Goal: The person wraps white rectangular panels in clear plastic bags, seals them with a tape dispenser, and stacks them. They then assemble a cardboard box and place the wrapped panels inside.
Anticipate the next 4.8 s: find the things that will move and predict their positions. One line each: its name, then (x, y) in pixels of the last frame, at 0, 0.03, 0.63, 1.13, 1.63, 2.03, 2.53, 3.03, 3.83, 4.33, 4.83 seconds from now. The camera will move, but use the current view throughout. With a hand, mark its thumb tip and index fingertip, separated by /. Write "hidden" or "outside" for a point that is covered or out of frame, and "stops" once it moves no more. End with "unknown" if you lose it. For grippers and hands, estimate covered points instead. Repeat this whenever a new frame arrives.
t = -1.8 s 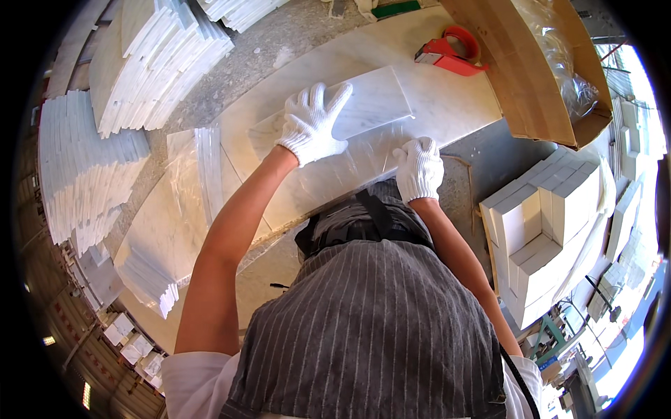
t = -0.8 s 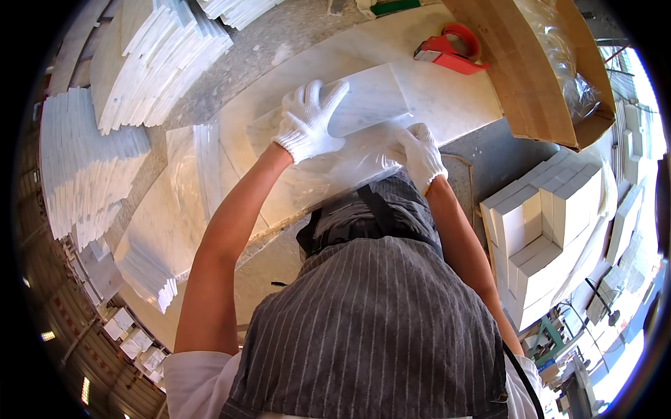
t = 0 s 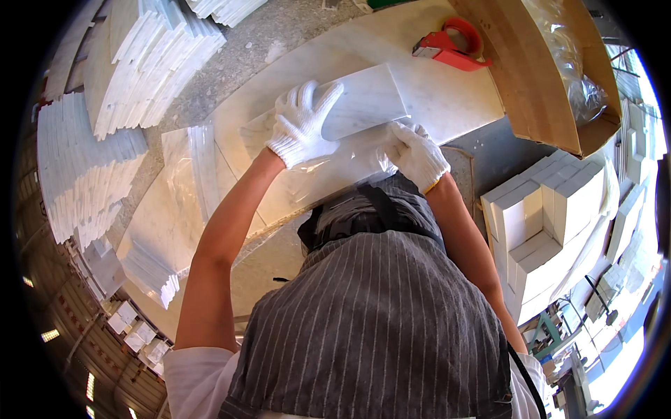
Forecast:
clear plastic wrap: (341, 164) (341, 164) (341, 163) (344, 163) (342, 162) (350, 162) (361, 163) (337, 163) (348, 145) (325, 126) (337, 103)
left hand: (331, 139)/(341, 84) (331, 139)/(340, 84) (329, 138)/(334, 87) (337, 135)/(341, 85) (334, 194)/(324, 175) (326, 183)/(317, 167) (360, 131)/(359, 93) (308, 208)/(285, 187) (339, 195)/(318, 162) (254, 132)/(241, 130) (334, 147)/(325, 129)
right hand: (398, 121)/(399, 127) (399, 121)/(401, 127) (400, 128)/(393, 137) (400, 134)/(405, 140) (405, 143)/(387, 131) (423, 138)/(421, 137) (431, 141)/(416, 130) (404, 143)/(395, 139) (379, 87)/(376, 81) (372, 34)/(370, 33) (360, 25)/(360, 29)

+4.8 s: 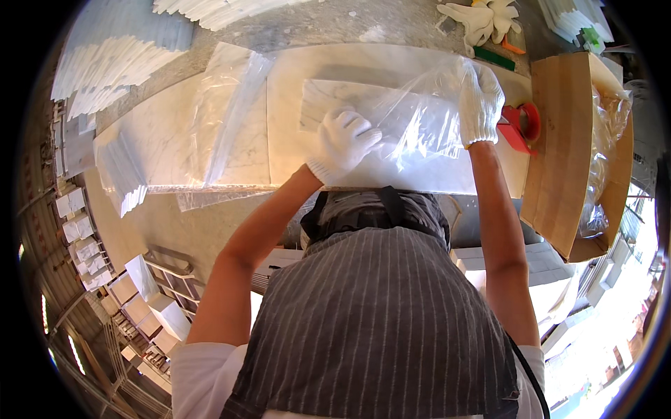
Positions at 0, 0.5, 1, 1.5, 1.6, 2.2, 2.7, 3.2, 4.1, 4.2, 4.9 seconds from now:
clear plastic wrap: (404, 113) (381, 73) (384, 67) (380, 93) (377, 93) (377, 91) (382, 97) (384, 92) (381, 118) stops
left hand: (376, 148)/(380, 129) (298, 32)/(282, 26) (307, 130)/(300, 123) (325, 100)/(301, 87) (328, 93)/(306, 81) (310, 87)/(308, 85) (310, 99)/(308, 100) (368, 129)/(368, 107) outside outside outside
right hand: (463, 64)/(459, 66) (481, 33)/(482, 38) (445, 119)/(467, 114) (451, 98)/(454, 97) (451, 93)/(454, 92) (454, 94)/(452, 89) (453, 103)/(450, 101) (449, 103)/(450, 100) (447, 109)/(447, 108) stops

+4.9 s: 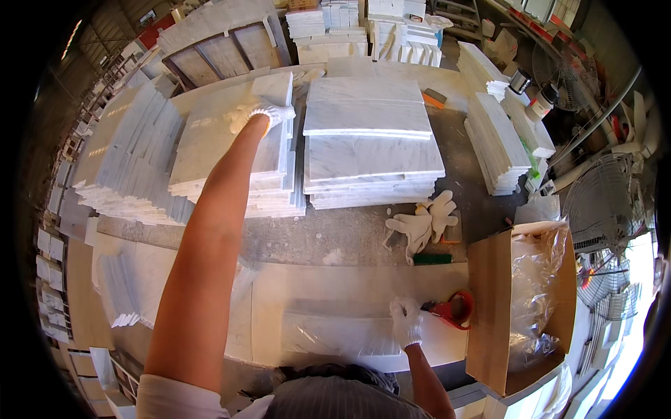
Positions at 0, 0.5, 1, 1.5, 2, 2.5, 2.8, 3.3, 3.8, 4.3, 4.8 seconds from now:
white marble panel: (270, 120) (293, 242) (343, 330) (342, 328) (342, 335) stops
clear plastic wrap: (346, 314) (348, 309) (349, 291) (347, 288) (338, 296) (344, 318) (344, 339) (340, 343) (339, 333) (341, 337) (339, 341)
left hand: (300, 116)/(286, 111) (296, 269)/(291, 200) (334, 354)/(357, 323) (340, 351)/(365, 321) (303, 305)/(275, 279) (312, 309)/(303, 268) (304, 318)/(317, 292) (273, 356)/(278, 353) (288, 310)/(276, 291) (342, 156)/(323, 131) (323, 119)/(304, 120)
right hand: (394, 305)/(395, 303) (397, 298)/(396, 296) (397, 296)/(392, 294) (398, 293)/(394, 294) (391, 288)/(390, 283) (398, 355)/(394, 344) (393, 394)/(392, 385) (376, 376)/(377, 369) (375, 374)/(372, 370) stops

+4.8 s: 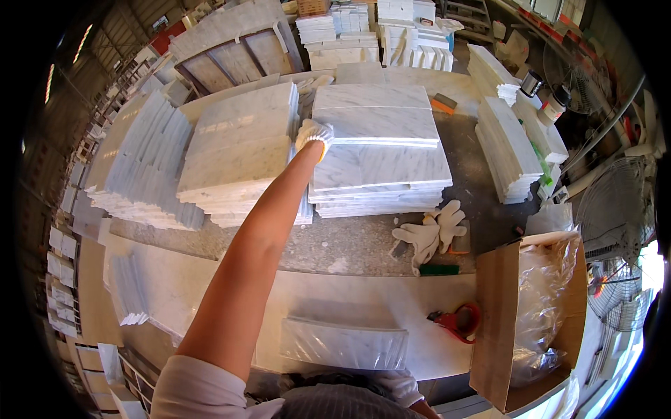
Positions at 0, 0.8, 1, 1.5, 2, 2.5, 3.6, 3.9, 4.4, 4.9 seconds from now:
white marble panel: (375, 125) (386, 139) (382, 136) (382, 155) (353, 324) (351, 346) (341, 353) (341, 353) (341, 353) (345, 342)
clear plastic wrap: (344, 349) (343, 352) (341, 352) (341, 351) (348, 350) (348, 363) (348, 350) (342, 346) (349, 348) (349, 338)
left hand: (330, 127)/(312, 128) (380, 148)/(363, 115) (393, 165)/(390, 116) (392, 177)/(391, 132) (334, 345)/(353, 301) (342, 362)/(364, 329) (289, 352)/(296, 339) (279, 337)/(276, 319) (322, 334)/(328, 321) (304, 308)/(305, 309)
right hand: (381, 385)/(374, 378) (376, 386)/(371, 375) (379, 383)/(372, 375) (383, 382)/(372, 377) (374, 380)/(373, 377) (375, 376)/(375, 375) (396, 334)/(401, 330) (396, 328)/(404, 322) (340, 358)/(337, 343) (414, 333)/(423, 322)

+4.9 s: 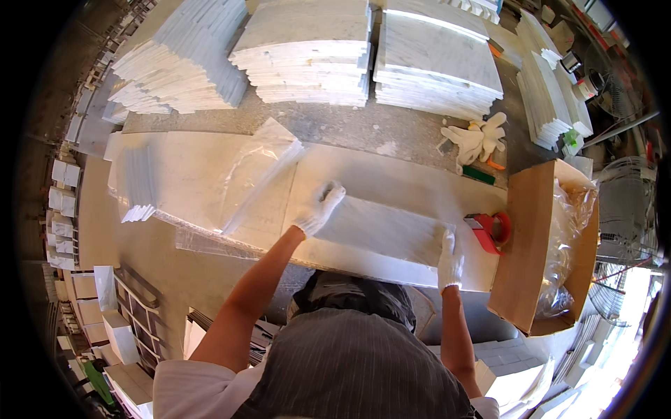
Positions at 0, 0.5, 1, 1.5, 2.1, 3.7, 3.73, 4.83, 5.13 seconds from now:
white marble panel: (384, 229) (348, 234) (284, 218) (288, 214) stops
clear plastic wrap: (384, 229) (351, 236) (285, 219) (286, 213) stops
clear plastic wrap: hidden hidden hidden (573, 238) (556, 227) (395, 199) (391, 198) (402, 234) (392, 234)
left hand: (342, 190)/(341, 194) (294, 212)/(295, 211) (239, 246)/(244, 246) (289, 217)/(287, 199) (356, 234)/(356, 224) (361, 172)/(362, 151) (358, 177)/(357, 156) (414, 205)/(421, 201) (404, 227)/(415, 204)
right hand: (449, 233)/(453, 229) (414, 215)/(416, 213) (310, 165)/(314, 164) (478, 165)/(488, 157) (579, 215)/(589, 214) (409, 261)/(402, 254) (406, 265)/(401, 257) (397, 307)/(398, 302) (404, 338)/(407, 335)

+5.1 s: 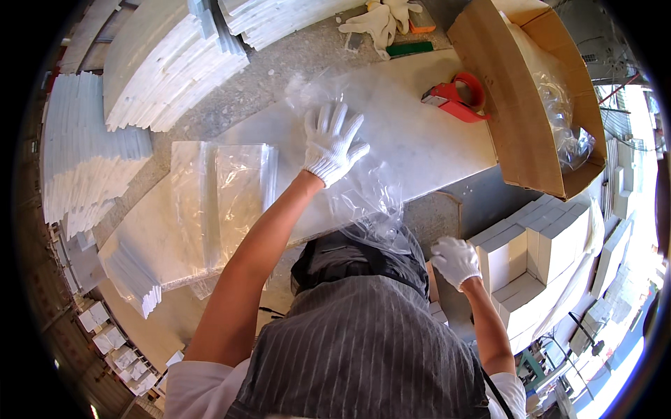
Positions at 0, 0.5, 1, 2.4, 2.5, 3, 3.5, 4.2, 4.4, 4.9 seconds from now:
clear plastic wrap: (351, 162) (342, 163) (342, 173) (370, 185) (365, 185) (371, 187) (326, 215) (380, 174) (372, 178) (343, 173)
left hand: (364, 146)/(359, 116) (350, 149)/(347, 132) (350, 150)/(331, 139) (326, 205)/(320, 179) (304, 190)/(301, 177) (364, 212)/(360, 182) (204, 217)/(202, 206) (371, 84)/(373, 72) (375, 116)/(370, 102) (411, 173)/(424, 149)
right hand: (434, 256)/(436, 251) (400, 183)/(403, 182) (427, 194)/(425, 201) (475, 196)/(463, 202) (472, 195)/(460, 202) (473, 199)/(461, 207) (420, 214)/(417, 227) (437, 234)/(427, 242) (433, 235)/(426, 242) (423, 228)/(426, 229)

